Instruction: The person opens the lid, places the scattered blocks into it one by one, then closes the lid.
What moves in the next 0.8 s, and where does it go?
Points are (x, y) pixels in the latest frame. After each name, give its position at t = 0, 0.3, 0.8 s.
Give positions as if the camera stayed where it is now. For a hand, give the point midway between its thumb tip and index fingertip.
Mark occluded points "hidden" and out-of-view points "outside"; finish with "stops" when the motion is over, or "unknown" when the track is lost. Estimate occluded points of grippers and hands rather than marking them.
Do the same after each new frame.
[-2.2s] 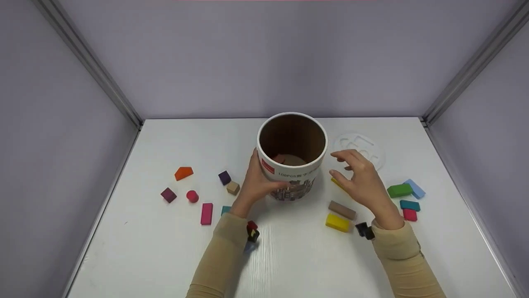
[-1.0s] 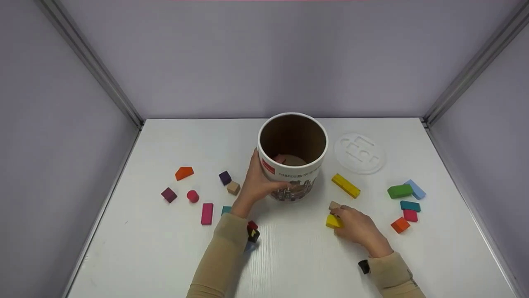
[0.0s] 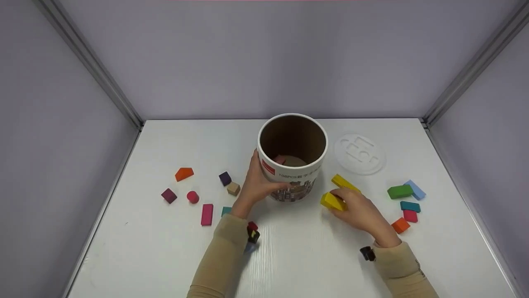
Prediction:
thick yellow rectangular block: (332, 202) (334, 185) (325, 154)
right hand: (329, 204) (330, 186) (321, 155)

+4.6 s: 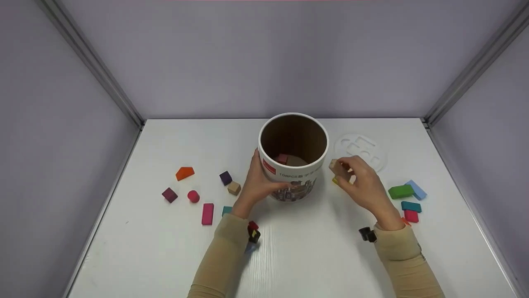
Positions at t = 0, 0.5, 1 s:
plain wooden rectangular block: (340, 170) (325, 150) (311, 142)
right hand: (336, 170) (321, 151) (309, 141)

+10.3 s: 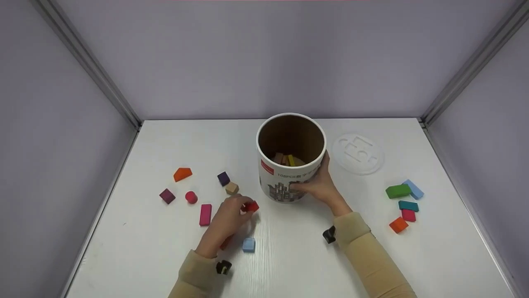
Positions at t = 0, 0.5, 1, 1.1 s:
small red cube: (251, 206) (262, 172) (268, 149) (271, 147)
left hand: (254, 209) (264, 172) (271, 148) (273, 146)

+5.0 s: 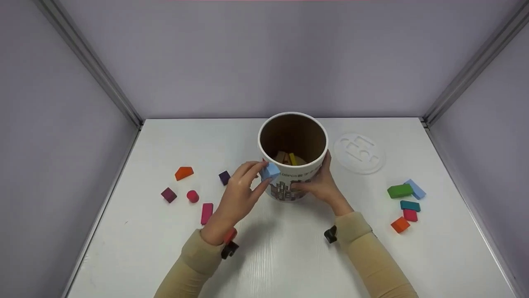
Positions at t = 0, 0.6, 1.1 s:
light blue cube: (270, 171) (276, 154) (279, 147)
left hand: (268, 172) (272, 152) (276, 141)

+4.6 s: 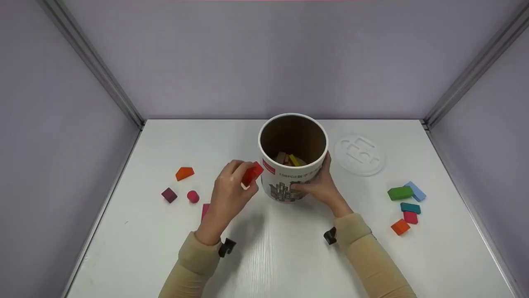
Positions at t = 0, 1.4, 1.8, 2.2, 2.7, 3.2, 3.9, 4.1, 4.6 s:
small teal cube: (228, 212) (228, 212) (228, 212) (228, 212) (228, 212) (229, 210) (229, 208) (229, 204) (239, 184)
left hand: (253, 172) (254, 151) (239, 176) (236, 197) (233, 209) (227, 208) (227, 207) (228, 203) (243, 184)

